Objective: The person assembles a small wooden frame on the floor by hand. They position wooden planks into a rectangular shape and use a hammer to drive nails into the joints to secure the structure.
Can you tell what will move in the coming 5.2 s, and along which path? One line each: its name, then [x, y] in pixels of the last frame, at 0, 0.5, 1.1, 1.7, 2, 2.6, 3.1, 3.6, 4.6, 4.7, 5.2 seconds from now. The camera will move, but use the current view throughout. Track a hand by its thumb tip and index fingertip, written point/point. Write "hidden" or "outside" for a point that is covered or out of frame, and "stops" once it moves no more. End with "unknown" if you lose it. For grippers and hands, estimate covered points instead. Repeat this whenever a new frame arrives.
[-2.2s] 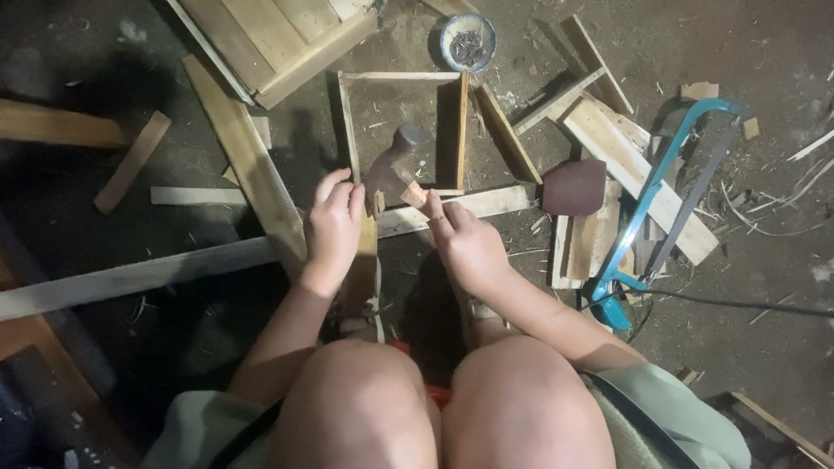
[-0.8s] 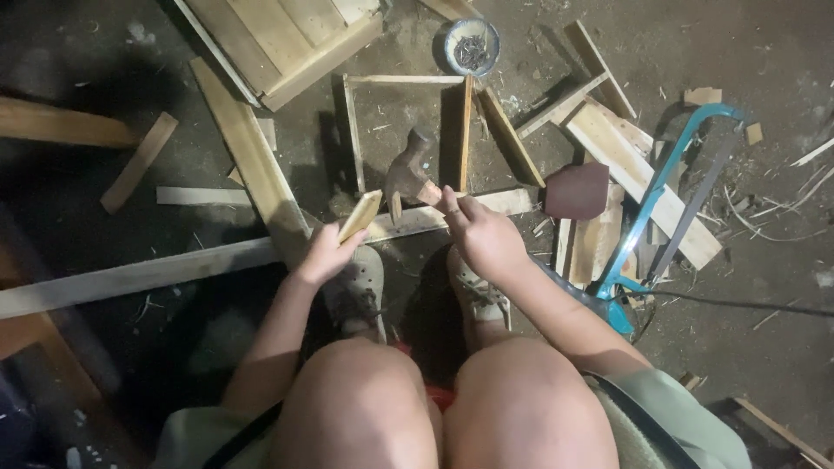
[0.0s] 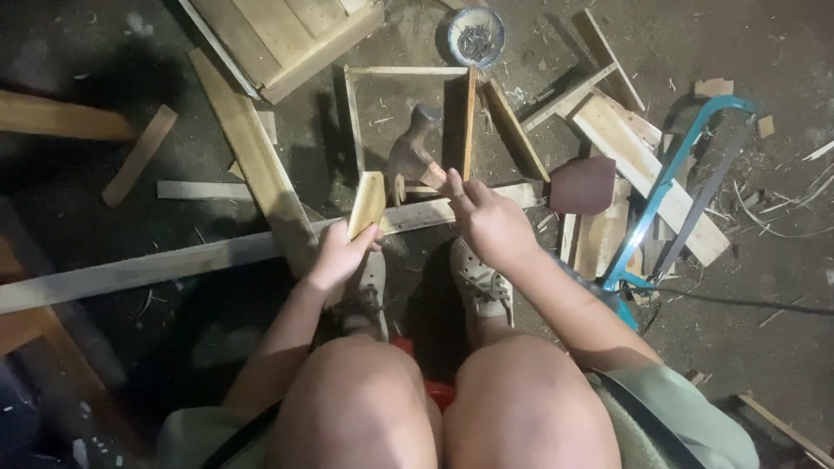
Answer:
claw hammer: [439, 180] [444, 181] [431, 179] [434, 176] [434, 179] [439, 175] [435, 172] [424, 176] stops
short yellowish wooden plank: [360, 228] [355, 233] [356, 221] [351, 221] [354, 226] [350, 226] [356, 220] [366, 224] [358, 227] [358, 226] [343, 225]
left hand: [377, 226]/[378, 235] [361, 236]/[358, 234] [370, 221]/[374, 227] [366, 219]/[363, 226] [373, 229]/[368, 237] [381, 226]/[372, 233] [376, 221]/[370, 230] [376, 230]/[374, 228] [371, 227]/[361, 236] [368, 229]/[361, 239] [355, 233]/[340, 238]
right hand: [458, 203]/[450, 170] [464, 200]/[451, 171] [446, 204]/[441, 173] [453, 202]/[445, 168] [459, 198]/[444, 171] [454, 199]/[449, 168] [450, 192]/[442, 163] [440, 199]/[432, 167] [447, 199]/[430, 161] [451, 199]/[432, 161] [444, 196]/[429, 163]

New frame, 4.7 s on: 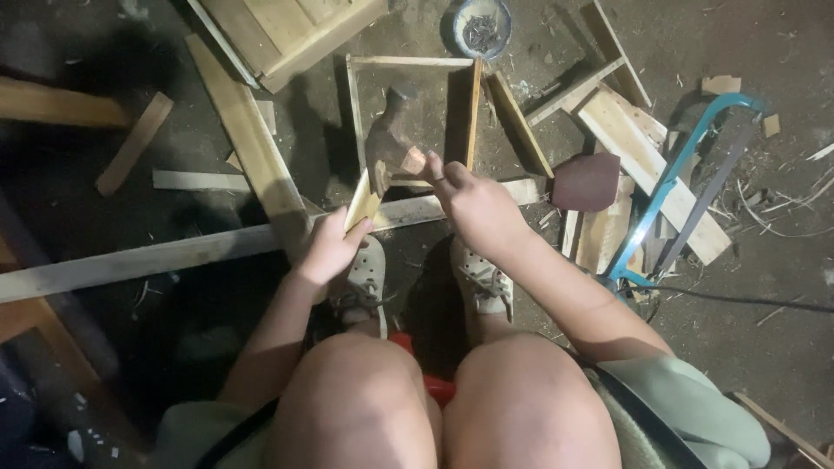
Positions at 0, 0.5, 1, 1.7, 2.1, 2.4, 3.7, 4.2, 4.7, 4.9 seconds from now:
claw hammer: [422, 164] [422, 168] [421, 180] [439, 195] [448, 202] [460, 207] [449, 178] [446, 178] [468, 168] [508, 157]
short yellowish wooden plank: [357, 219] [341, 217] [334, 218] [338, 228] [347, 229] [358, 233] [383, 223] [385, 220] [385, 217] [384, 227]
left hand: [368, 222]/[360, 232] [354, 225]/[338, 231] [342, 231]/[323, 233] [337, 243]/[330, 241] [340, 248]/[331, 247] [355, 256]/[338, 252] [389, 223]/[377, 217] [394, 218]/[388, 212] [398, 214]/[394, 212] [402, 223]/[398, 220]
right hand: [452, 192]/[434, 153] [446, 189]/[431, 155] [439, 201]/[427, 181] [446, 211]/[445, 203] [453, 219]/[447, 211] [467, 225]/[454, 211] [452, 201]/[450, 192] [447, 203]/[449, 182] [465, 192]/[472, 184] [497, 175]/[501, 173]

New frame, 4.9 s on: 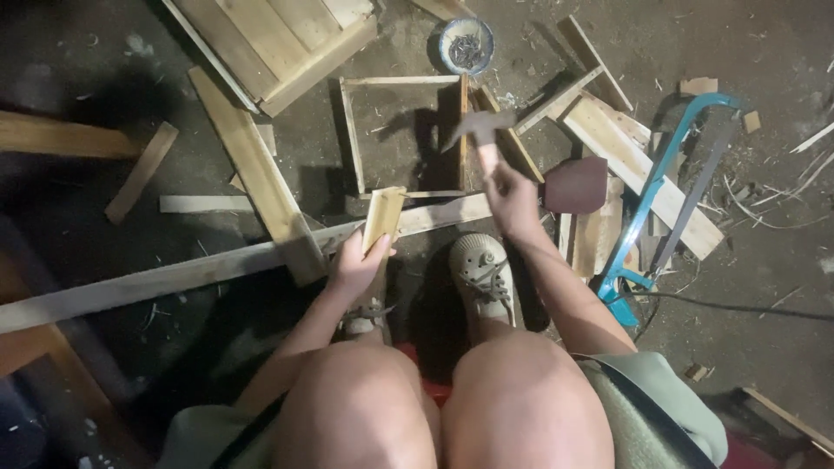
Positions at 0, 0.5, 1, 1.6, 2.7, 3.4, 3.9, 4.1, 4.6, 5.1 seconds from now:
claw hammer: [491, 165] [540, 171] [558, 197] stops
short yellowish wooden plank: [377, 238] [381, 238] [384, 235] [385, 240] [351, 232] [380, 252] [384, 246] [389, 241] [364, 239] [371, 253]
small metal nail: hidden [417, 214] [411, 215] [407, 226] [479, 18] hidden hidden hidden hidden hidden
small metal nail: hidden hidden hidden hidden [366, 159] [407, 208] [413, 202] [410, 187] [583, 94] [485, 96]
left hand: [394, 234]/[390, 232] [387, 244]/[383, 228] [391, 241]/[387, 225] [360, 244]/[387, 233] [349, 206]/[366, 205] [391, 251]/[396, 245] [396, 246]/[395, 244] [411, 236]/[407, 235] [361, 230]/[366, 224] [399, 225]/[389, 228]
right hand: [483, 183]/[487, 182] [528, 186]/[550, 173] [408, 242]/[417, 227] [407, 241]/[413, 249] [476, 32]/[483, 14] [414, 203]/[420, 214] [418, 204]/[422, 195] [414, 188]/[414, 185] [577, 89]/[584, 96] [483, 107]/[487, 109]

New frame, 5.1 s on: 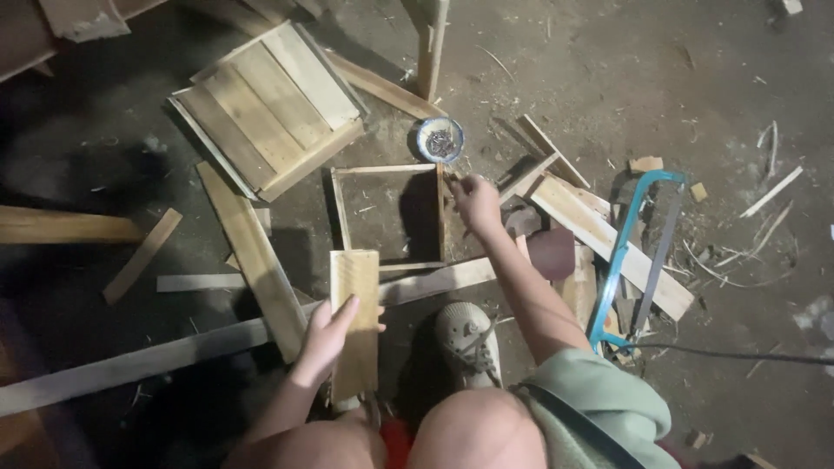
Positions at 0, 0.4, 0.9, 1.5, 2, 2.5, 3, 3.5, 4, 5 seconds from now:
short yellowish wooden plank: [354, 319] [351, 312] [366, 296] [391, 293] [399, 296] [404, 257] [409, 253] [391, 250] stops
small metal nail: [452, 181] [449, 151] hidden hidden hidden hidden hidden hidden hidden hidden
left hand: [378, 293]/[371, 297] [314, 260]/[361, 277] [337, 271]/[346, 267] [330, 293]/[328, 284] [351, 314]/[345, 308] [356, 257]/[349, 254] [331, 260]/[328, 243] [338, 271]/[338, 263] [340, 272]/[334, 265] [341, 268]/[331, 259]
right hand: [451, 190]/[456, 191] [451, 160]/[454, 151] [397, 277]/[391, 295] [430, 299]/[442, 287] [441, 288]/[449, 279] [444, 251]/[448, 256] [455, 241]/[456, 249] [427, 238]/[436, 247] [426, 247]/[434, 241] [444, 246]/[447, 242]

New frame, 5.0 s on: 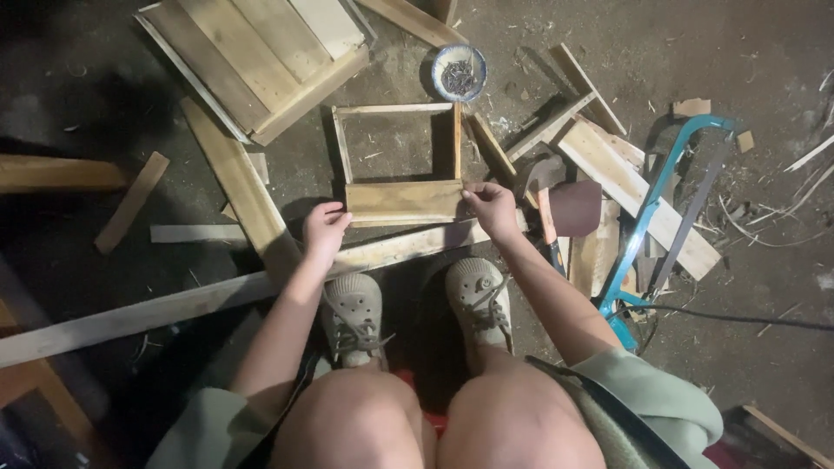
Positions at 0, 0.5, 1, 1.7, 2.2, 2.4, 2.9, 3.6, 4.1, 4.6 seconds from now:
left hand: [350, 216]/[338, 206] [352, 216]/[343, 207] [352, 216]/[346, 208] [352, 218]/[344, 209] [351, 217]/[345, 207] [349, 220]/[343, 212] [349, 219]/[340, 205] [347, 217]/[317, 198] [348, 214]/[320, 200] [347, 205]/[327, 198]
right hand: [463, 195]/[467, 191] [462, 201]/[468, 197] [463, 200]/[467, 197] [460, 204]/[465, 202] [462, 201]/[463, 201] [462, 203]/[465, 202] [457, 203]/[463, 205] [460, 200]/[467, 203] [463, 197]/[473, 208] [488, 182]/[489, 208]

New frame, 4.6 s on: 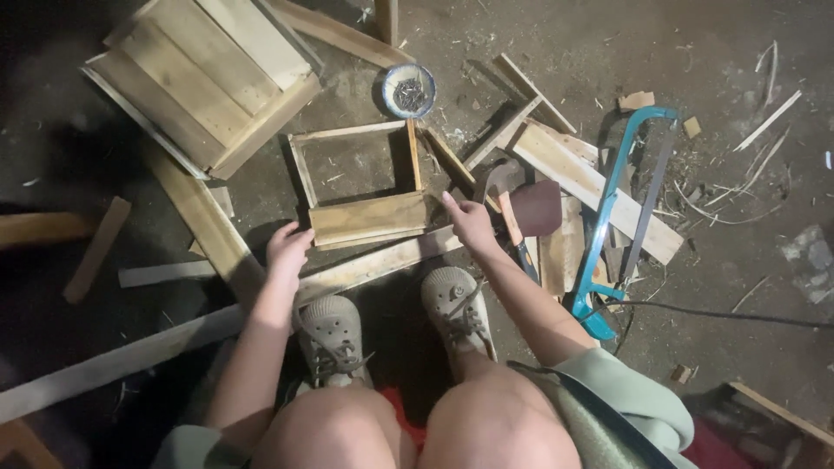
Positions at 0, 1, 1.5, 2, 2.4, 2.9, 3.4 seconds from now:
left hand: [312, 231]/[293, 225] [304, 261]/[304, 259] [319, 280]/[319, 293] [326, 293]/[317, 309] [328, 298]/[317, 311] [323, 305]/[315, 311] [322, 307]/[315, 311]
right hand: [445, 195]/[451, 219] [482, 276]/[486, 277] [474, 253]/[468, 242] [464, 183]/[472, 184] [447, 188]/[450, 177] [430, 111]/[428, 101] [431, 101]/[430, 101]

